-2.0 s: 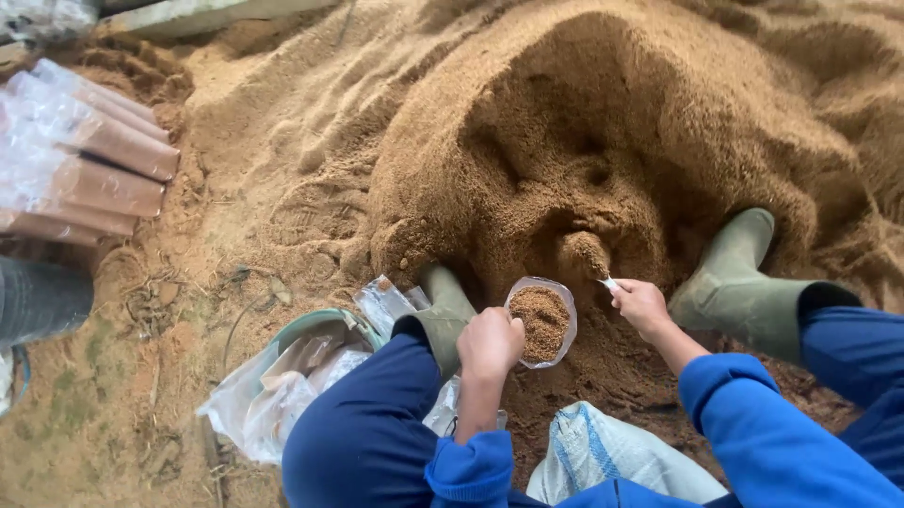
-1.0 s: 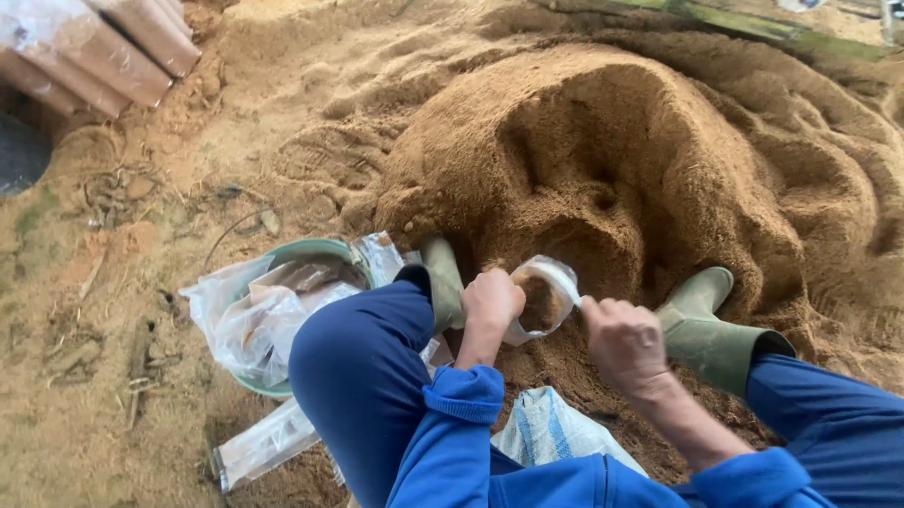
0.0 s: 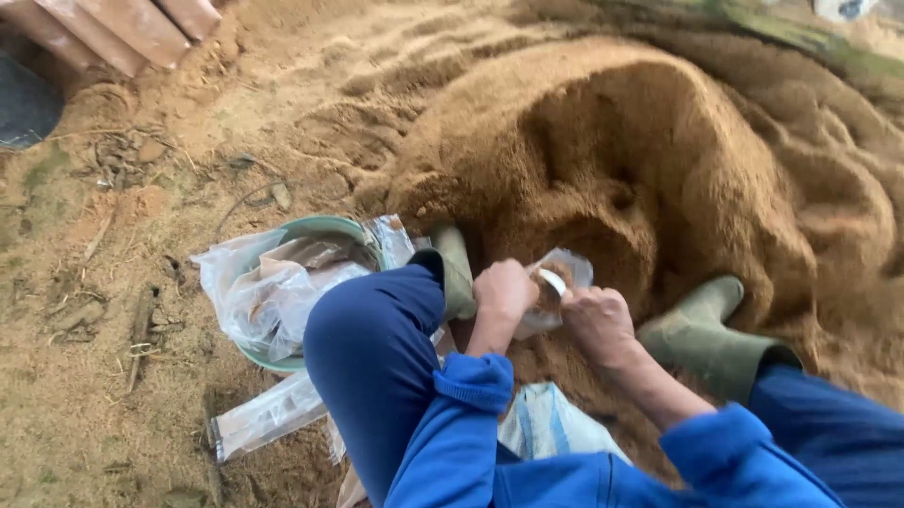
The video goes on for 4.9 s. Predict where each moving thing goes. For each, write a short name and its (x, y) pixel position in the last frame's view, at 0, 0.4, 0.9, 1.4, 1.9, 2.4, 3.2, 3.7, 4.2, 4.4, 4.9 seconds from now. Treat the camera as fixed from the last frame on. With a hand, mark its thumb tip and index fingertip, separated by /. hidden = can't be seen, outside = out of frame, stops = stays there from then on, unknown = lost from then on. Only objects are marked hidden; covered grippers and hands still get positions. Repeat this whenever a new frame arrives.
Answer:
clear plastic bag of sawdust: (557, 288) (555, 293) (553, 286) (554, 299) (555, 295) (554, 300) (555, 301) (554, 300) (552, 302) (548, 305) (542, 299)
white plastic scoop: (554, 284) (544, 310) (547, 291) (613, 269) (579, 387) (577, 338) (588, 315) (590, 283) (626, 271) (598, 282) (571, 295)
left hand: (522, 285)/(514, 287) (522, 289)/(516, 293) (520, 283)/(512, 288) (525, 286)/(511, 290) (531, 288)/(517, 295) (530, 293)/(516, 302) (530, 297)/(518, 308) (519, 295)/(516, 306) (516, 298)/(510, 304) (518, 294)/(511, 298) (515, 292)/(507, 296)
right hand: (579, 305)/(576, 310) (569, 330)/(562, 336) (574, 306)/(571, 316) (656, 299)/(663, 310) (606, 389)/(613, 387) (604, 341)/(607, 342) (599, 326)/(597, 326) (598, 303)/(601, 302) (653, 300)/(646, 294) (624, 311)/(618, 301) (603, 310)/(600, 307)

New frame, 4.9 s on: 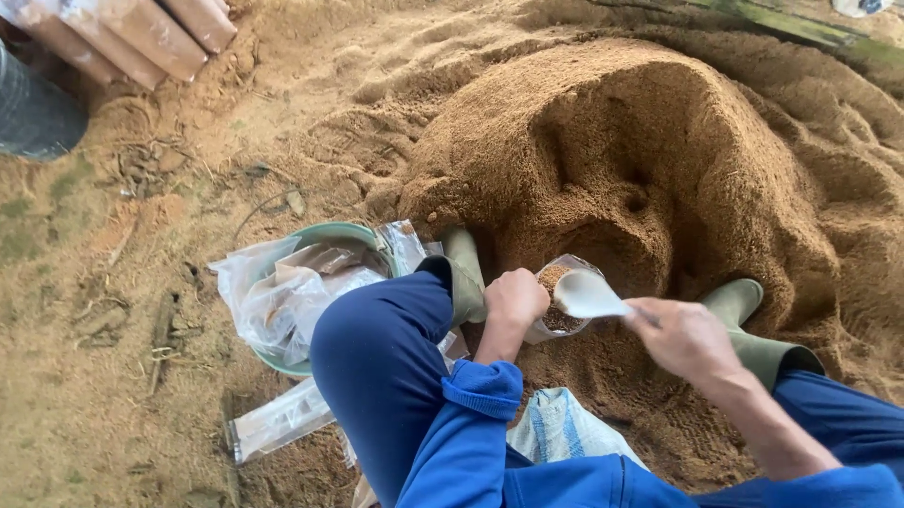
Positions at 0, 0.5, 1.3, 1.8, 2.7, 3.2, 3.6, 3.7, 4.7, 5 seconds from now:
white plastic scoop: (593, 298) (575, 305) (563, 290) (570, 293) (583, 294) (598, 300) (583, 322) (587, 313) (607, 280) (567, 258)
left hand: (535, 293)/(527, 297) (526, 293)/(521, 295) (528, 285)/(525, 291) (532, 285)/(526, 295) (532, 288)/(523, 296) (541, 304)/(525, 308) (540, 321)/(526, 322) (537, 321)/(529, 324) (552, 331)/(536, 336) (545, 333)/(533, 339)
right hand: (626, 314)/(623, 310) (598, 315)/(594, 313) (583, 303)/(574, 307) (593, 302)/(585, 300) (610, 309)/(595, 312) (633, 310)/(622, 323) (616, 324)/(612, 339) (622, 315)/(620, 325) (661, 307)/(652, 312) (607, 279)/(601, 289)

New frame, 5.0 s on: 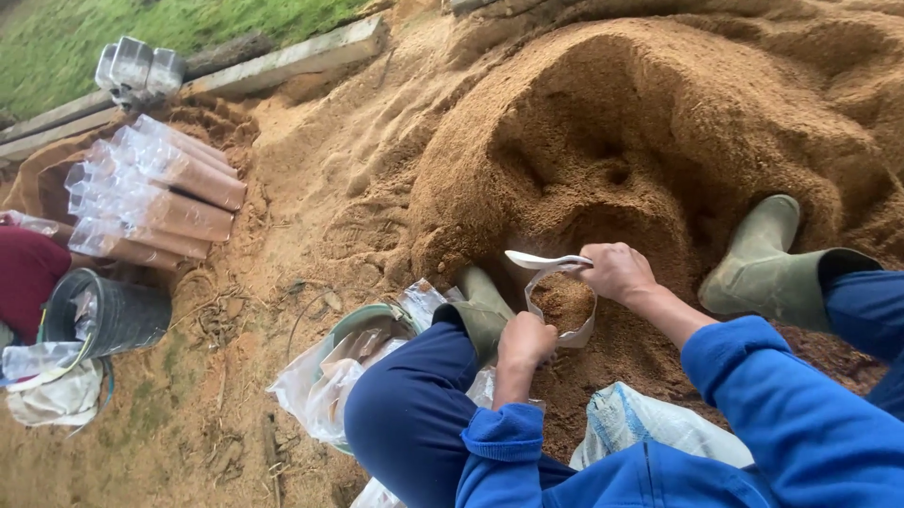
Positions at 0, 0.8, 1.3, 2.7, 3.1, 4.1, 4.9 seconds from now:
clear plastic bag of sawdust: (562, 305) (574, 325) (571, 327) (582, 321) (573, 321) (581, 317) (582, 309)
white plastic scoop: (541, 261) (561, 293) (569, 283) (586, 304) (570, 302) (576, 312) (580, 298)
left hand: (552, 335)/(547, 344) (540, 332)/(536, 339) (529, 326)/(533, 333) (543, 337)/(542, 340) (537, 336)/(539, 342) (547, 337)/(550, 340) (550, 328)/(551, 331)
right hand: (584, 265)/(584, 276) (602, 313)/(608, 325) (593, 305)/(612, 297) (621, 309)/(614, 305) (611, 306)/(608, 307) (608, 312)/(618, 321) (603, 304)/(622, 312)

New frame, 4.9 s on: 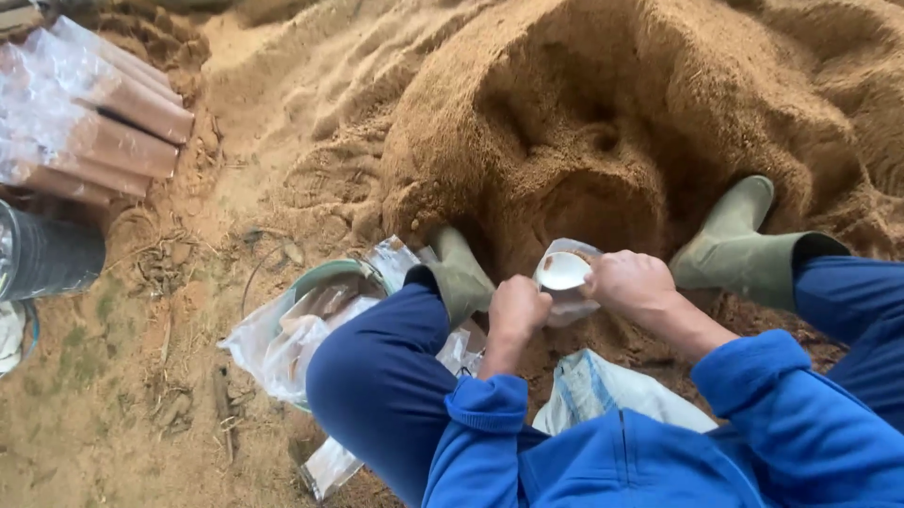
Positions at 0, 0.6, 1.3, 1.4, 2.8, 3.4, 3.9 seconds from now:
clear plastic bag of sawdust: (568, 282) (567, 288) (573, 294) (573, 294) (559, 300) (554, 294) (562, 302)
white plastic scoop: (566, 271) (573, 287) (568, 300) (567, 304) (570, 305) (551, 305) (581, 305)
left hand: (535, 300)/(535, 303) (532, 305)/(531, 308) (530, 305)/(528, 314) (532, 305)/(530, 315) (511, 305)/(510, 313) stops
right hand: (590, 277)/(607, 286) (598, 292)/(606, 288) (588, 311)/(600, 321) (588, 317)/(601, 328) (600, 312)/(612, 320) (588, 318)/(590, 326) (612, 320)/(621, 326)

